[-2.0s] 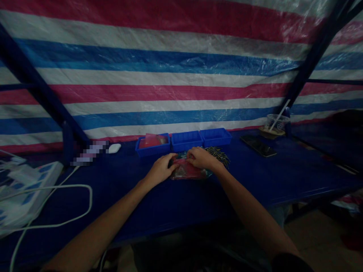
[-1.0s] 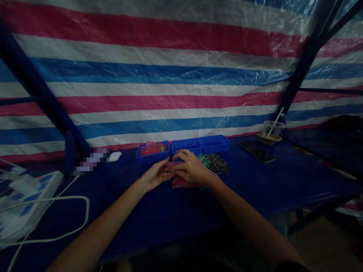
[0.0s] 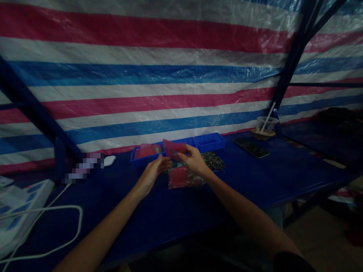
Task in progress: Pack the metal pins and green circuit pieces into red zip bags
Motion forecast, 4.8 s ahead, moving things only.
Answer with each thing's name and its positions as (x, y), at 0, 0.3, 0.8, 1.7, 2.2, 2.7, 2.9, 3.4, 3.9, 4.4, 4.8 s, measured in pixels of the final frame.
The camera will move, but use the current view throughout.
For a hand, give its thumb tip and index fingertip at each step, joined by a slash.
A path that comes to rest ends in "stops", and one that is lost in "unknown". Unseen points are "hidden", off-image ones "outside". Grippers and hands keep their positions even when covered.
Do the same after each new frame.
red zip bag: (174, 150) (164, 166) (172, 156) (172, 155) (168, 157) (146, 151) stops
red zip bag: (183, 178) (183, 178) (183, 178) (183, 178) (183, 178) (183, 178) (183, 178) (183, 178) (183, 178) (181, 174) (178, 155)
left hand: (164, 157)/(171, 160) (162, 157)/(166, 157) (170, 169)/(177, 164) (171, 169)/(175, 159) (161, 157)/(168, 159) (139, 149)/(139, 145) (144, 149)/(142, 148) (146, 155)/(146, 152) (149, 156)/(144, 149) (176, 169)/(175, 159) (174, 161)/(174, 156)
right hand: (178, 154)/(175, 150) (177, 166)/(166, 165) (178, 151)/(175, 154) (178, 156)/(173, 156) (180, 160)/(169, 157) (174, 165)/(167, 157) (174, 167)/(172, 158) (175, 175)/(174, 168) (180, 175)/(175, 165) (186, 166)/(181, 165) (187, 148)/(185, 146)

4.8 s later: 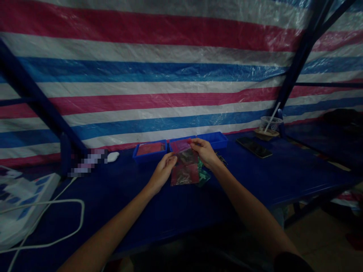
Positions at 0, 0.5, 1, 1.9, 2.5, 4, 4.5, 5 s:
red zip bag: (184, 151) (177, 153) (177, 154) (175, 159) (187, 143) (171, 151) (148, 140) (149, 143)
left hand: (176, 158)/(176, 154) (176, 161)/(176, 160) (174, 160)/(174, 160) (174, 160)/(173, 159) (166, 154)/(167, 161) (164, 151)/(170, 152) (150, 142)/(147, 140) unknown
right hand: (189, 146)/(187, 143) (182, 151)/(182, 153) (180, 154)/(181, 156) (176, 161)/(174, 162) (187, 146)/(187, 150) (176, 158)/(171, 154) (173, 164)/(172, 158) (174, 165)/(174, 161)

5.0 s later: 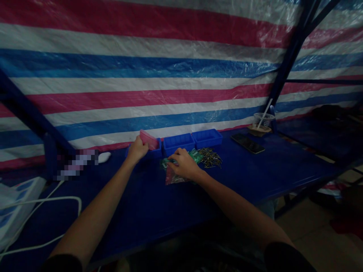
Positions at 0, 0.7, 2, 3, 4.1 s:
red zip bag: (176, 175) (176, 174) (178, 166) (175, 152) (174, 147)
right hand: (168, 164)/(168, 160) (176, 171)/(171, 160) (176, 157)/(175, 159) (181, 144)/(178, 145) (180, 142)/(181, 144)

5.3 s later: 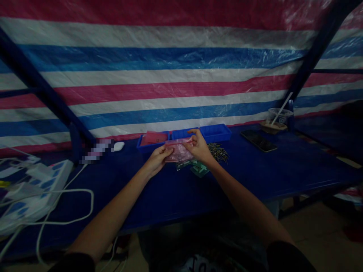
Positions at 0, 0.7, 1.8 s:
red zip bag: (180, 150) (158, 138) (156, 138)
left hand: (173, 149)/(173, 146) (159, 140)/(157, 138) (162, 147)/(159, 139)
right hand: (183, 144)/(187, 134) (181, 157)/(181, 151) (180, 167)/(180, 157)

